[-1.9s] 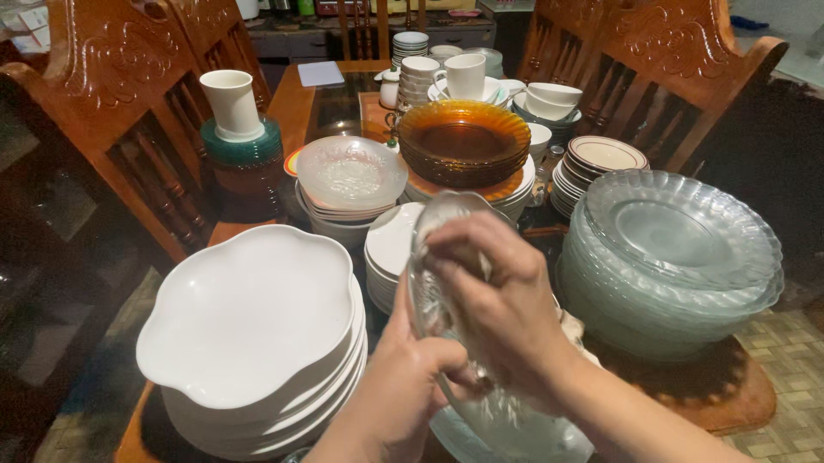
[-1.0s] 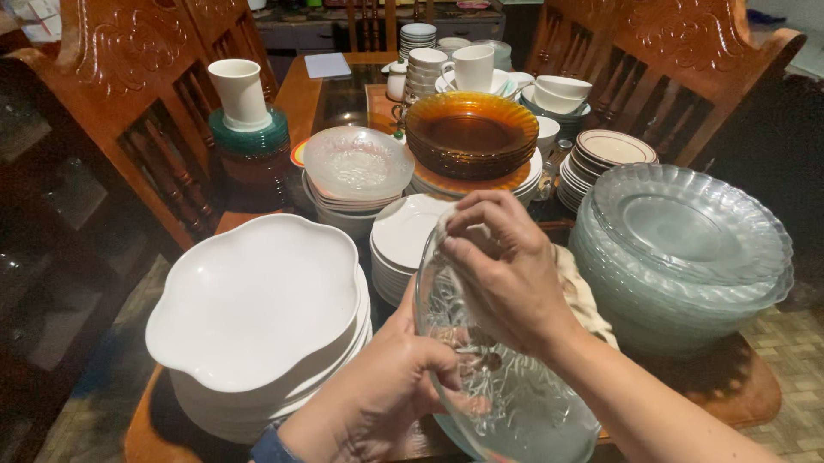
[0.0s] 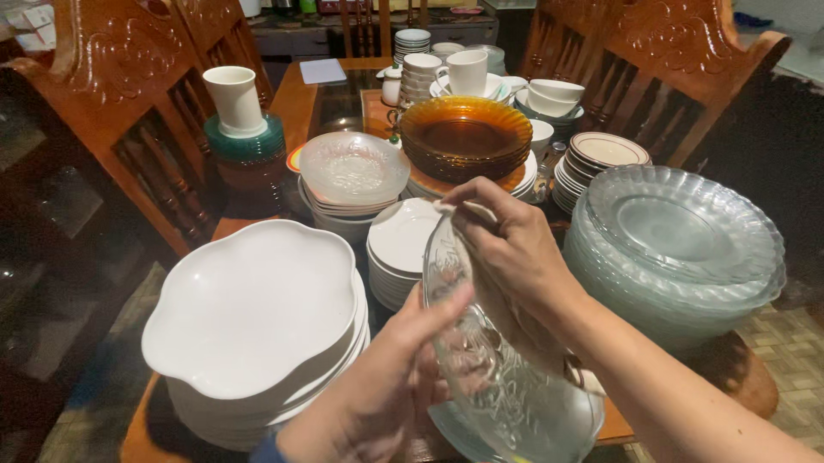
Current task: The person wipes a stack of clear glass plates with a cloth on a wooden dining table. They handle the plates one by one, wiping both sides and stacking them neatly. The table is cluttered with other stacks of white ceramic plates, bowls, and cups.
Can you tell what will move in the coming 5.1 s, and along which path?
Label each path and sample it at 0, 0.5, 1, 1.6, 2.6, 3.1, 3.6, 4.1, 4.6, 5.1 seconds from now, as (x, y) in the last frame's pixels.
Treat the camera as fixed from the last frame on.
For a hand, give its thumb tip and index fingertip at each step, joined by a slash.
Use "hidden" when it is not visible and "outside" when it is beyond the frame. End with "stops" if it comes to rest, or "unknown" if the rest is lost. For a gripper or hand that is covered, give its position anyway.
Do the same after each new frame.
embossed clear glass plate: (489, 345) (473, 339) (479, 339) (482, 336) (460, 322) (450, 324) (449, 319) (404, 239) (440, 262) (434, 252)
beige wiping cloth: (509, 302) (496, 279) (496, 290) (512, 304) (505, 310) (506, 329) (512, 313) (467, 327) (530, 280) (498, 273)
left hand: (469, 307)/(463, 269) (439, 342)/(450, 244) (455, 358)/(447, 245) (448, 366)/(442, 247) (429, 376)/(417, 250) (429, 377)/(406, 252) (422, 378)/(393, 252) (386, 315)/(338, 194) (408, 334)/(373, 204) (412, 325)/(372, 195)
right hand: (456, 221)/(447, 207) (452, 217)/(434, 194) (464, 225)/(448, 200) (478, 205)/(472, 188) (466, 236)/(462, 226) (452, 282)/(448, 269) (474, 236)/(473, 215) (463, 332)/(449, 317) (511, 233)/(500, 218) (456, 259)/(444, 238)

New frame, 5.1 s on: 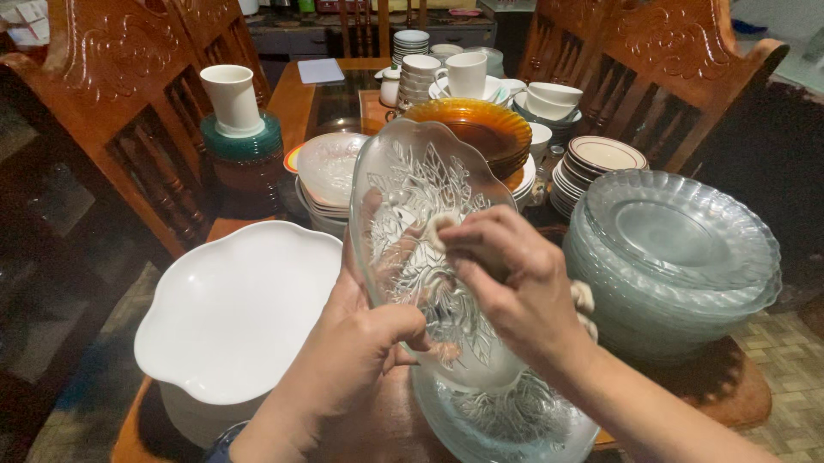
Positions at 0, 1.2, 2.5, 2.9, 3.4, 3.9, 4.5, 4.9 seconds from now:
embossed clear glass plate: (438, 255) (411, 217) (426, 222) (394, 236) (477, 319) (481, 329) (481, 324) (502, 324)
beige wiping cloth: (502, 277) (507, 378) (559, 319) (545, 258) (525, 294) (514, 281) (538, 284) (550, 264)
left hand: (415, 329)/(375, 196) (412, 289)/(345, 171) (412, 254)/(395, 178) (384, 283)/(377, 184) (476, 321)/(456, 234) (481, 360)/(464, 240) (488, 379)/(475, 227) (499, 317)/(482, 230)
right hand: (459, 262)/(447, 240) (473, 301)/(469, 289) (562, 227)/(541, 227) (574, 230)/(556, 208) (486, 241)/(463, 209) (473, 209)/(461, 194) (513, 178)/(499, 179) (493, 172)/(480, 176)

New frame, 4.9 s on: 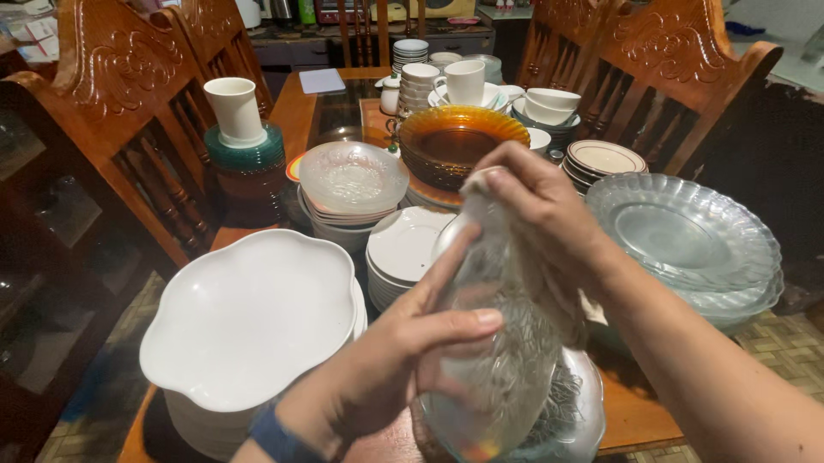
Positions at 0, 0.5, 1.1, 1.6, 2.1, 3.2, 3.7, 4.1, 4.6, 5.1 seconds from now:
embossed clear glass plate: (496, 328) (479, 315) (477, 329) (436, 269) (417, 251) (434, 240) (511, 273) (579, 189) (711, 193) (716, 224)
beige wiping cloth: (543, 268) (531, 284) (484, 283) (505, 325) (491, 353) (536, 241) (587, 261) (640, 278) (822, 313) outside
left hand: (492, 321)/(476, 235) (473, 340)/(455, 222) (475, 340)/(458, 229) (435, 300)/(396, 191) (412, 278)/(367, 165) (409, 286)/(384, 156) (506, 333)/(512, 186) (630, 242)/(562, 127) (695, 250)/(810, 215) (772, 289)/(796, 251)
right hand: (486, 178)/(474, 182) (479, 175)/(468, 166) (456, 227)/(442, 210) (467, 267)/(461, 250) (476, 270)/(470, 253) (508, 179)/(500, 161) (579, 151)/(561, 128) (655, 188)/(647, 172) outside (819, 224)/(800, 227)

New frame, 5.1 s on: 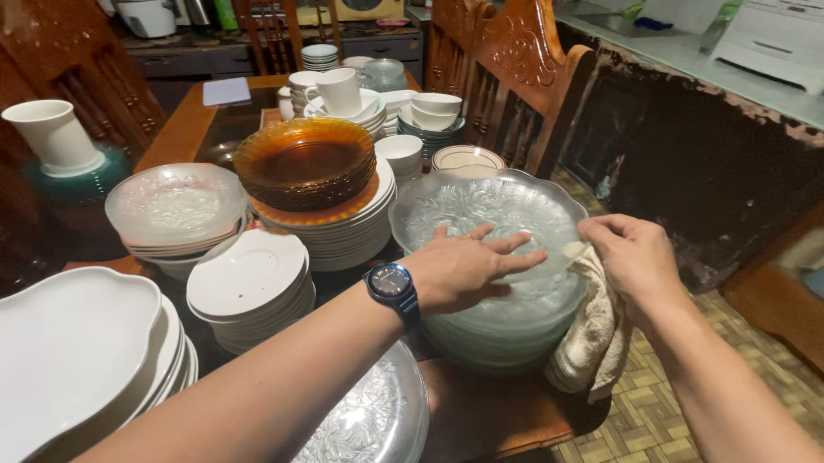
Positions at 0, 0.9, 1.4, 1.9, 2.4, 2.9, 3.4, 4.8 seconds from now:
embossed clear glass plate: (337, 414) (337, 414) (337, 414) (321, 404) (315, 403) (291, 370) (199, 305) (265, 356)
beige wiping cloth: (592, 324) (587, 305) (367, 389) (360, 411) (344, 405) (279, 395) (328, 337) (256, 352)
left hand: (514, 297)/(544, 257) (551, 283)/(523, 218) (268, 347)/(267, 343) (231, 412)/(218, 399) (208, 374)/(222, 366) (152, 317)/(217, 308) (46, 269)/(92, 244) (118, 289)/(174, 268)
right hand: (582, 226)/(576, 228) (537, 196)/(533, 199) (358, 342)/(348, 313) (348, 376)/(330, 357) (290, 375)/(288, 355) (201, 324)/(201, 302) (284, 275)/(290, 259) (201, 240)/(184, 210)

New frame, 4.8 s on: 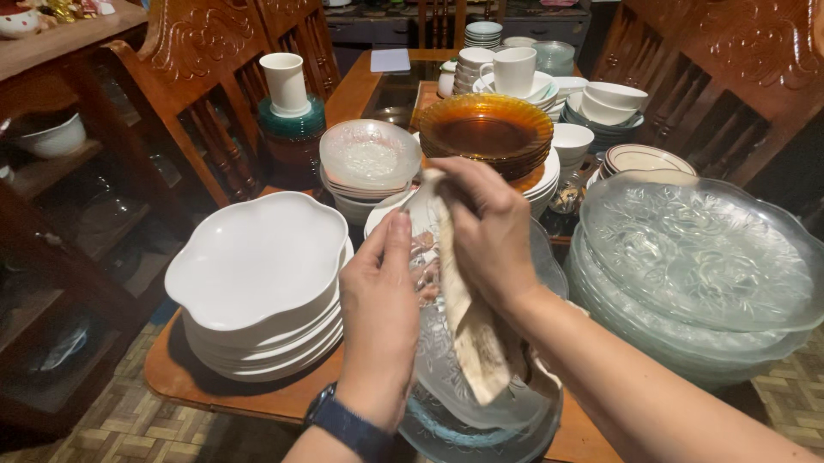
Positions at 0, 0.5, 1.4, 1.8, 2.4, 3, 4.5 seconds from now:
embossed clear glass plate: (474, 309) (461, 300) (485, 342) (490, 346) (489, 338) (476, 322) (456, 309)
beige wiping cloth: (474, 302) (479, 301) (483, 302) (494, 312) (515, 331) (504, 295) (525, 327)
left hand: (398, 219)/(423, 210) (395, 220)/(415, 210) (449, 349)/(437, 285) (463, 366)/(449, 268) (471, 366)/(451, 274) (448, 341)/(417, 234) (426, 367)/(396, 240)
right hand: (447, 190)/(440, 161) (452, 183)/(444, 160) (431, 277)/(408, 246) (454, 240)/(440, 205) (473, 222)/(469, 202) (480, 221)/(471, 182) (514, 245)/(519, 235)

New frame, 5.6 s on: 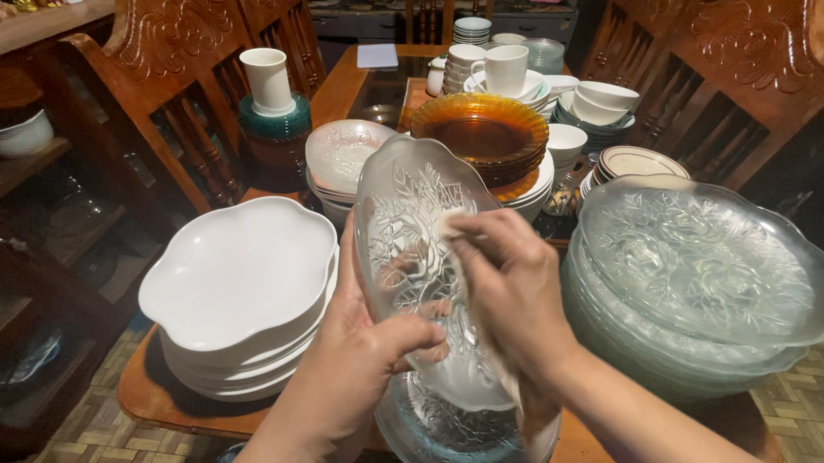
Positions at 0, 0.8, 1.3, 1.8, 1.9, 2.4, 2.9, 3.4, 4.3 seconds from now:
embossed clear glass plate: (435, 270) (432, 259) (412, 235) (404, 218) (411, 220) (392, 215) (432, 235) (464, 257) (463, 299)
beige wiping cloth: (505, 341) (519, 313) (516, 354) (490, 373) (486, 360) (465, 353) (536, 247) (534, 299) (548, 259)
left hand: (430, 334)/(377, 199) (412, 311)/(359, 199) (405, 294)/(344, 182) (410, 275)/(366, 196) (423, 275)/(368, 171) (398, 261)/(338, 178) (398, 285)/(329, 198) (433, 318)/(367, 199) (469, 324)/(446, 210)
right hand: (453, 245)/(450, 224) (501, 253)/(494, 241) (491, 280)/(489, 268) (442, 289)/(431, 267) (446, 257)/(436, 234) (439, 306)/(427, 298) (556, 201)/(538, 192) (550, 224)/(518, 231) (531, 167)/(520, 152)

